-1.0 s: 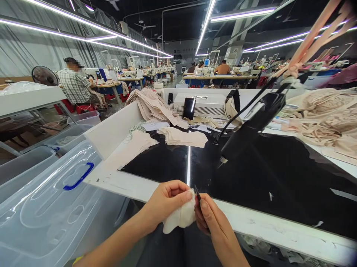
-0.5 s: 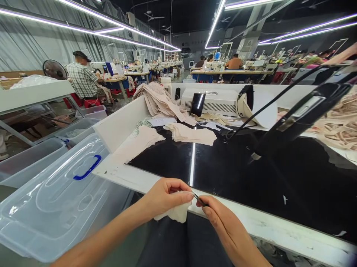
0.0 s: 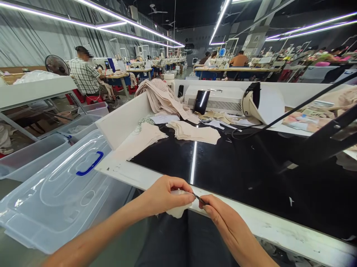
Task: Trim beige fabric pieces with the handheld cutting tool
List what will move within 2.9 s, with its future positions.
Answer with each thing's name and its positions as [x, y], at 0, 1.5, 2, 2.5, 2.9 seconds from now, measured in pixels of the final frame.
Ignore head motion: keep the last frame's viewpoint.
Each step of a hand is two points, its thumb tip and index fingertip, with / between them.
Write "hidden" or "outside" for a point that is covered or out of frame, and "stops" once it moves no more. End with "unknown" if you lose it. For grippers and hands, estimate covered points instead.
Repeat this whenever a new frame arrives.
beige fabric piece: [177, 208] [211, 177] [204, 164] [199, 130] [195, 136]
teal thread snips: [200, 200] [287, 165] stops
left hand: [194, 200]/[191, 205] [218, 150]/[202, 161] [209, 139]/[202, 152] [189, 116]/[181, 122] [183, 127]/[179, 127]

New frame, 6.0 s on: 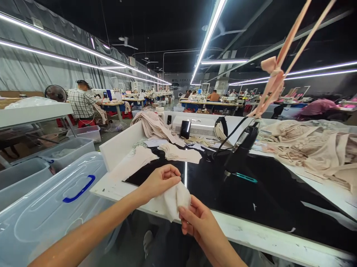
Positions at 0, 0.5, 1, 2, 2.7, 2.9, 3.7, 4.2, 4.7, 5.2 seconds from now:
beige fabric piece: [174, 200] [180, 208] [178, 197] [180, 176] [175, 177] [175, 178] stops
black corded handheld cutting tool: [242, 148] [242, 148] [242, 148] [242, 148] [243, 143] [241, 145] [229, 153] [226, 156] [226, 158] [225, 155]
left hand: [185, 180]/[178, 178] [191, 189]/[188, 185] [183, 187]/[180, 183] [186, 187]/[192, 186] [193, 196]/[193, 196] [195, 195]/[193, 198] [200, 197]/[200, 199] [198, 202]/[199, 198] stops

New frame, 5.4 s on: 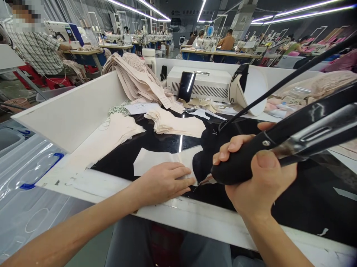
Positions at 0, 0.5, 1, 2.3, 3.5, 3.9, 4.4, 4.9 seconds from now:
beige fabric piece: [166, 159] [166, 159] [166, 159] [165, 165] [150, 166] stops
black corded handheld cutting tool: [290, 137] [290, 135] [287, 134] [313, 116] [301, 116] [302, 117] [301, 117] [299, 112]
left hand: [191, 188]/[195, 181] [189, 188]/[194, 182] [188, 188]/[194, 182] [187, 198]/[191, 193] [204, 168]/[197, 170] stops
right hand: [251, 143]/[260, 130] [247, 143]/[256, 128] [240, 142]/[255, 127] [252, 135]/[265, 124] [256, 127]/[259, 125] [254, 128]/[259, 125] [256, 128]/[260, 123] [258, 121]/[262, 124]

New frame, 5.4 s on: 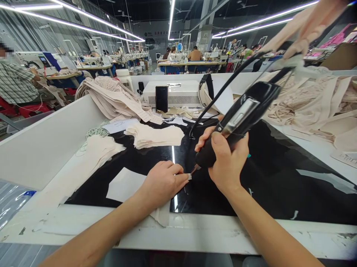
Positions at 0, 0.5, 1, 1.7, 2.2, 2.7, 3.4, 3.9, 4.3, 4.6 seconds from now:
beige fabric piece: [135, 185] [136, 185] [137, 182] [137, 182] [137, 182] [137, 182] [137, 181] [139, 182] [142, 178] [143, 177]
black corded handheld cutting tool: [238, 119] [237, 124] [247, 125] [246, 124] [226, 124] [236, 123] [249, 129] [249, 133] [256, 145] [258, 147]
left hand: [188, 178]/[186, 178] [188, 179]/[186, 179] [178, 182]/[181, 185] [175, 186]/[181, 186] [177, 186]/[181, 187] [175, 186]/[180, 187] [175, 186]/[180, 188] [161, 188]/[173, 187] [160, 187]/[170, 191] [162, 189]/[167, 194]
right hand: [209, 132]/[218, 131] [207, 135]/[216, 133] [212, 141]/[225, 135] [211, 138]/[223, 135] [199, 135]/[211, 134] [207, 135]/[219, 133] [211, 140]/[221, 135] [210, 148]/[223, 140] [210, 156]/[229, 150] [208, 161]/[229, 153]

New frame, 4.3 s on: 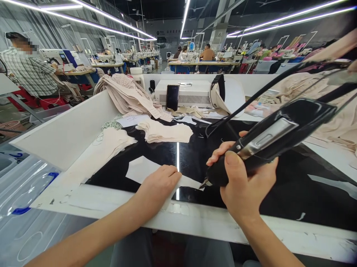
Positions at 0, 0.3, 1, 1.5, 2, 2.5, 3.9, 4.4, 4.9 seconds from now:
beige fabric piece: [151, 170] [151, 169] [160, 172] [160, 172] [160, 170] [160, 171] [159, 170] [172, 175] [176, 175]
black corded handheld cutting tool: [267, 141] [268, 142] [259, 129] [237, 126] [234, 127] [237, 131] [225, 121] [256, 132] [267, 137]
left hand: [167, 179]/[177, 184] [169, 181]/[173, 187] [195, 220]/[190, 185] [196, 221]/[191, 186] [190, 212]/[187, 186] [185, 211]/[184, 190] [180, 201]/[180, 184] [163, 185]/[164, 184] [169, 185]/[170, 189]
right hand: [221, 149]/[239, 146] [219, 153]/[239, 149] [219, 141]/[235, 132] [205, 136]/[220, 132] [200, 139]/[214, 132] [200, 143]/[216, 136] [194, 133]/[210, 124] [218, 137]/[234, 128] [223, 143]/[236, 133]

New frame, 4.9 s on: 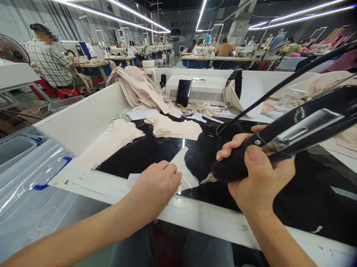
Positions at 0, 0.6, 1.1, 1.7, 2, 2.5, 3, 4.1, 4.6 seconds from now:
beige fabric piece: [181, 171] [171, 165] [171, 164] [173, 163] [174, 161] [181, 173] [183, 176] [192, 197] [177, 201]
black corded handheld cutting tool: [293, 137] [287, 137] [282, 140] [261, 126] [259, 122] [262, 137] [266, 138] [262, 147] [268, 145]
left hand: [174, 180]/[174, 183] [192, 186]/[193, 188] [186, 185]/[195, 185] [189, 187]/[197, 185] [190, 188]/[197, 185] [195, 202]/[199, 191] [188, 193]/[192, 186] [198, 207]/[193, 193] [181, 187]/[184, 182]
right hand: [238, 141]/[254, 132] [235, 145]/[251, 135] [232, 144]/[250, 134] [222, 134]/[239, 128] [220, 130]/[237, 124] [221, 140]/[238, 131] [223, 142]/[240, 132] [221, 149]/[240, 136] [221, 148]/[240, 137]

